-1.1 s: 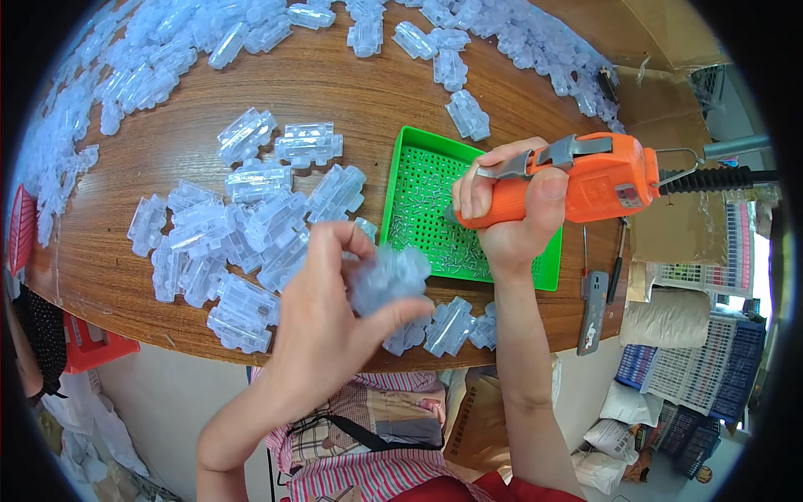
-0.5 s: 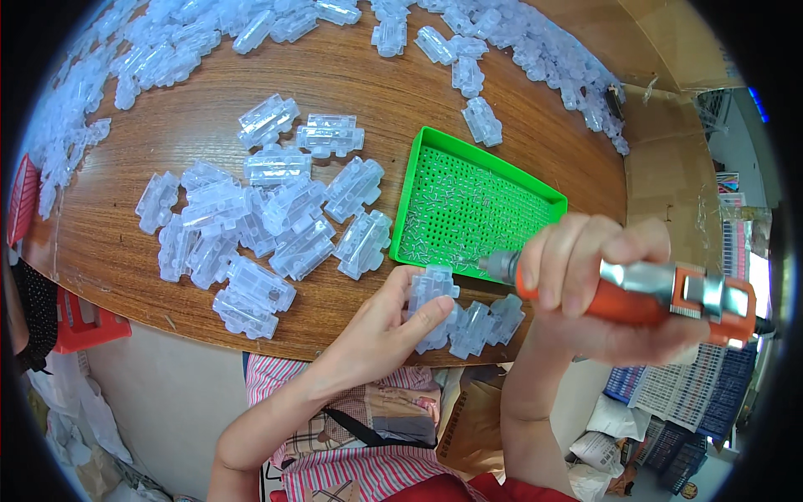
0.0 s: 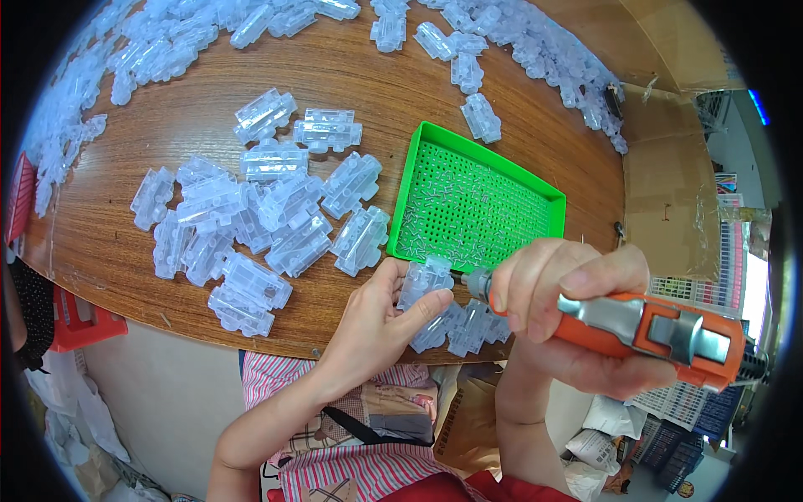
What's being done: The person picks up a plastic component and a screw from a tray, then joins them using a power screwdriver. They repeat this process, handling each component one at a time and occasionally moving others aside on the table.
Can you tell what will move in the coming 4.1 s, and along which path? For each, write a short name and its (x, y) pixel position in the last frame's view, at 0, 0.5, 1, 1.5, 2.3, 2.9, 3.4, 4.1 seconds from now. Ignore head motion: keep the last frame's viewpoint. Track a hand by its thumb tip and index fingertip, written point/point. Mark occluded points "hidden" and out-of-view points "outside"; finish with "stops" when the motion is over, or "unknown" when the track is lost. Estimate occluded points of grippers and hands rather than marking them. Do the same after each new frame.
orange power screwdriver: (627, 330) (594, 360) (584, 239) (560, 214) (629, 348) (579, 366) (645, 287) (571, 218)
clear plastic component: (425, 286) (424, 287) (407, 311) (404, 290) (425, 271) (424, 267) (411, 283) (412, 289)
left hand: (443, 295)/(428, 276) (444, 296)/(428, 274) (429, 322)/(404, 298) (427, 307)/(416, 283) (438, 290)/(433, 266) (438, 290)/(436, 272) (401, 267)/(417, 267) (421, 306)/(404, 277)
right hand: (666, 406)/(584, 284) (574, 386)/(517, 280) (628, 273)/(518, 194) (584, 224)/(483, 173) (665, 434)/(591, 302) (553, 457)/(481, 301) (685, 354)/(602, 223) (581, 227)/(487, 175)

